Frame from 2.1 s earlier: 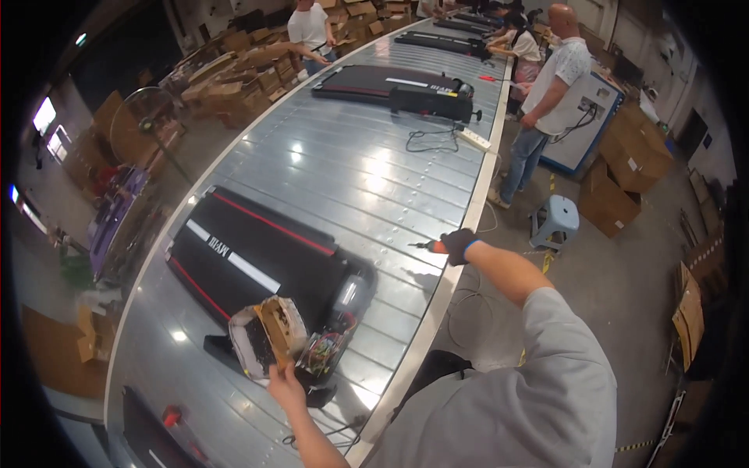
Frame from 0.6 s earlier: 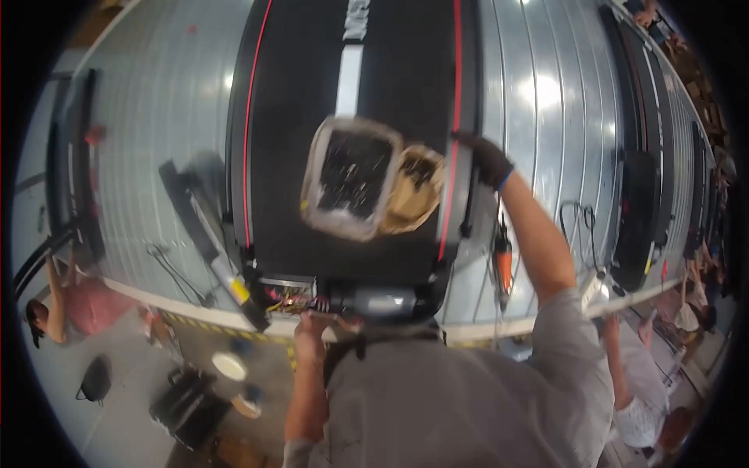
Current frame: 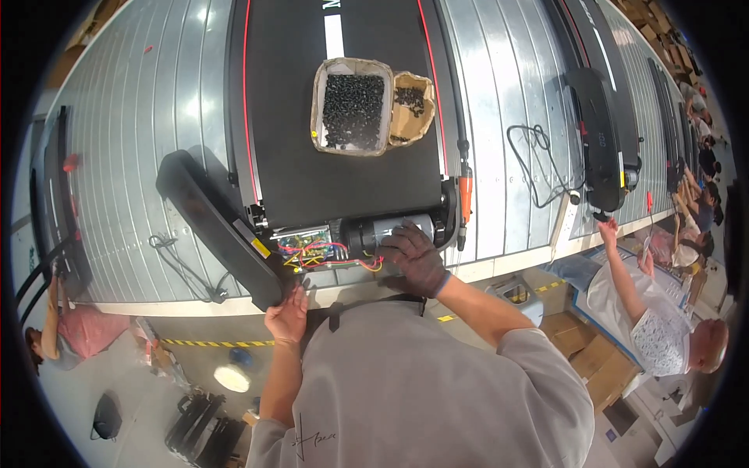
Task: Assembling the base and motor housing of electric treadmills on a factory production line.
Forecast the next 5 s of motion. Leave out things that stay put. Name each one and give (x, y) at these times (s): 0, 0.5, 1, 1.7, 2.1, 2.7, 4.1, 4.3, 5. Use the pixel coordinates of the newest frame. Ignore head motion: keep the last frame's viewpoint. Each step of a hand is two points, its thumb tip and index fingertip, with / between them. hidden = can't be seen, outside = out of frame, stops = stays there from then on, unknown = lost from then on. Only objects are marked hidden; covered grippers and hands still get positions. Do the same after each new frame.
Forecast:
orange pneumatic screwdriver: (465, 195) (465, 195) (465, 195) (465, 195) (465, 195) (465, 195) hidden (457, 193) (480, 306)
black plastic motor cover: (218, 229) (228, 206) (258, 203) (352, 200) (375, 295) (372, 278) (360, 244) (336, 246) (403, 250)
left hand: (277, 302)/(289, 283) (240, 284)/(249, 263) (246, 291)/(260, 274) (217, 252)/(236, 239) (244, 319)/(236, 288) (260, 295)/(241, 273) (264, 212)/(241, 226) (245, 208)/(235, 212) (311, 200)/(308, 198)
right hand: (388, 271)/(386, 250) (374, 263)/(378, 248) (374, 257)/(384, 249) (378, 254)/(378, 243) (509, 278)/(491, 274) (506, 259)/(479, 253) (467, 186)/(478, 160) (459, 211)/(470, 186) (472, 323)/(472, 304)

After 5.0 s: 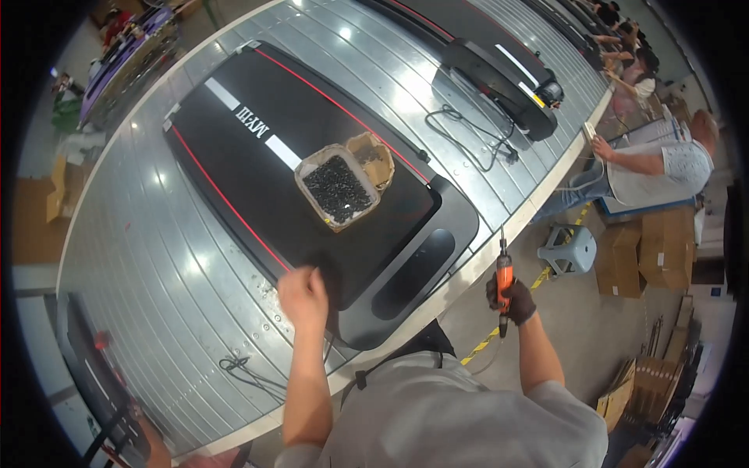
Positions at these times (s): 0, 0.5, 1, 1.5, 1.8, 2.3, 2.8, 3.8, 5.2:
orange pneumatic screwdriver: (504, 278) (479, 343) (426, 367) (387, 426) (342, 423) (296, 393) (304, 390) (284, 354) hidden
left hand: (316, 272)/(313, 272) (340, 205)/(339, 200) (371, 298)/(376, 296) (340, 386)/(345, 388) (297, 379)/(302, 381) (266, 345)/(273, 346) (272, 338)/(280, 340) (310, 314)/(314, 318) (371, 336)/(378, 320)
right hand: (505, 294)/(496, 281) (472, 355)/(471, 341) (415, 387)/(423, 363) (385, 440)/(391, 420) (342, 439)/(345, 422) (290, 409)/(299, 390) (300, 406)/(309, 387) (266, 357)/(279, 352) (263, 386)/(266, 378)

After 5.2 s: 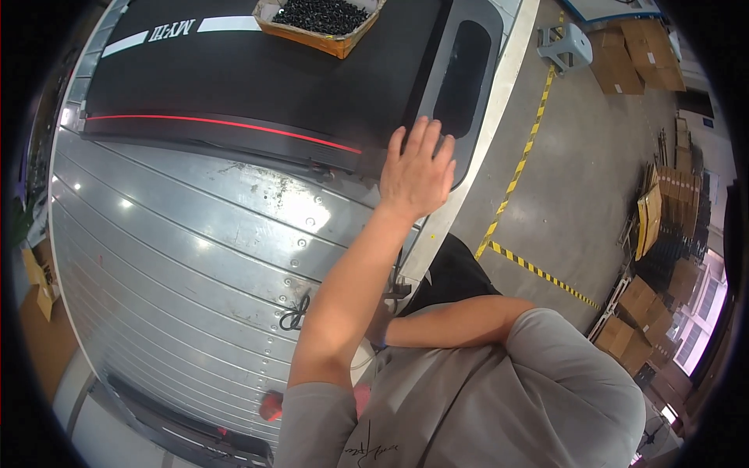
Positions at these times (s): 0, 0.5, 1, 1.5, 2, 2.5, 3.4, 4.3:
orange pneumatic screwdriver: hidden hidden (413, 248) (420, 244) (418, 243) (369, 242) (361, 260) (351, 229)
left hand: (450, 166)/(450, 139) (469, 195)/(466, 190) (409, 182)/(373, 150) (408, 186)/(383, 150) (402, 195)/(401, 183) (386, 218)/(369, 211) (375, 218)/(360, 219) (369, 169)/(376, 172)
right hand: (340, 312)/(338, 300) (360, 293)/(359, 284) (380, 260)/(381, 252) (385, 256)/(387, 240) (394, 249)/(392, 239) (361, 267)/(359, 241) (361, 282)/(348, 259) (329, 234)/(342, 220)

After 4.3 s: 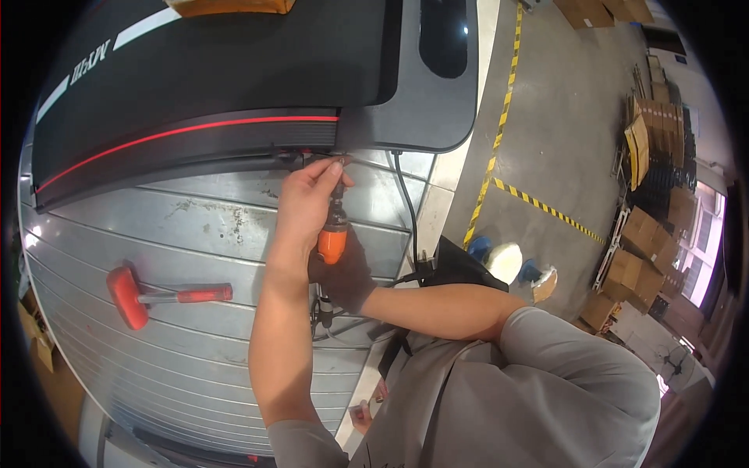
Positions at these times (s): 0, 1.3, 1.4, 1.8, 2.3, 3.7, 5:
orange pneumatic screwdriver: (332, 242) hidden hidden (325, 241) (406, 284) outside outside
left hand: (338, 167)/(349, 165) (345, 172)/(335, 171) (341, 173)/(332, 171) (299, 166)/(295, 163) (307, 220)/(291, 205) (510, 16)/(501, 9) (293, 12)/(280, 15)
right hand: (309, 256)/(319, 232) (287, 256)/(288, 235) (285, 258)/(284, 238) (295, 250)/(306, 238) (386, 312)/(387, 291) outside outside

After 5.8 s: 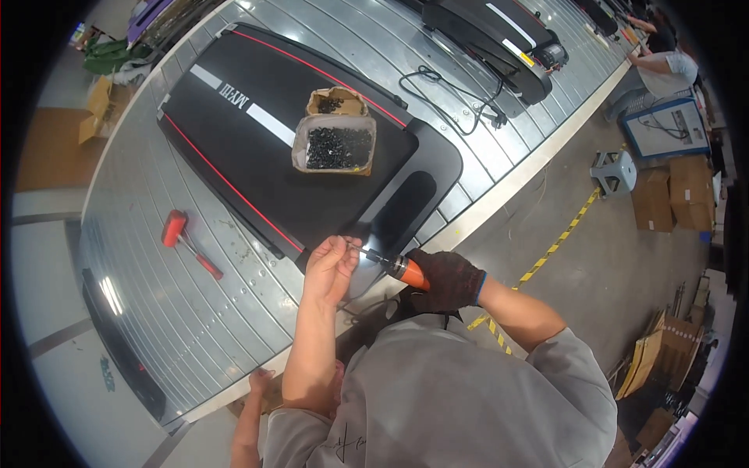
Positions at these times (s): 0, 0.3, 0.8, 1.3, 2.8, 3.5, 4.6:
orange pneumatic screwdriver: (408, 271) (392, 299) (283, 319) (305, 305) (301, 306) (300, 338) (419, 307)
left hand: (338, 239)/(343, 241) (323, 279)/(327, 276) (285, 267)/(292, 273) (310, 263)/(319, 266) (366, 274)/(362, 238) (321, 216)/(318, 201) (364, 272)/(368, 276)
right hand: (414, 300)/(414, 270) (394, 329)/(381, 294) (266, 329)/(273, 317) (285, 308)/(293, 298) (281, 347)/(283, 344) (282, 339)/(286, 333) (420, 329)/(423, 299)

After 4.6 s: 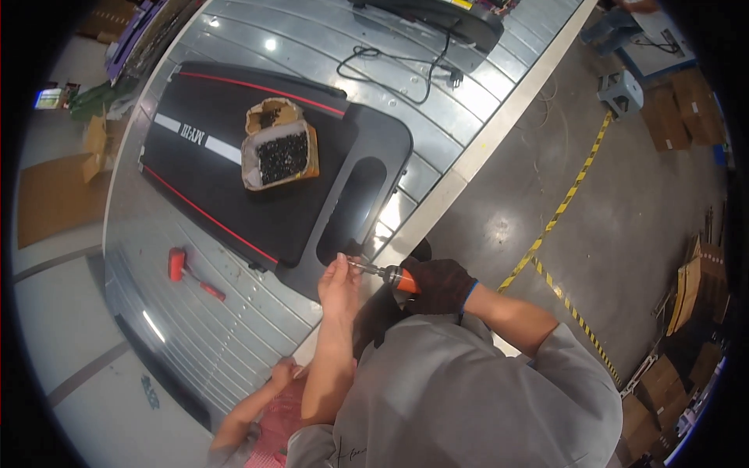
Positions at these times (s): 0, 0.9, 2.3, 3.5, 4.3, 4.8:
orange pneumatic screwdriver: (404, 280) (407, 297) (389, 289) (482, 209) (442, 242) (454, 235)
left hand: (340, 254)/(346, 258) (356, 275)/(360, 271) (346, 251)/(335, 230) (290, 153)/(286, 147) (365, 213)/(373, 214) (387, 205)/(396, 207)
right hand: (408, 303)/(407, 271) (412, 322)/(406, 303) (392, 305)/(389, 288) (475, 233)/(482, 212) (443, 265)/(444, 236) (456, 258)/(459, 232)

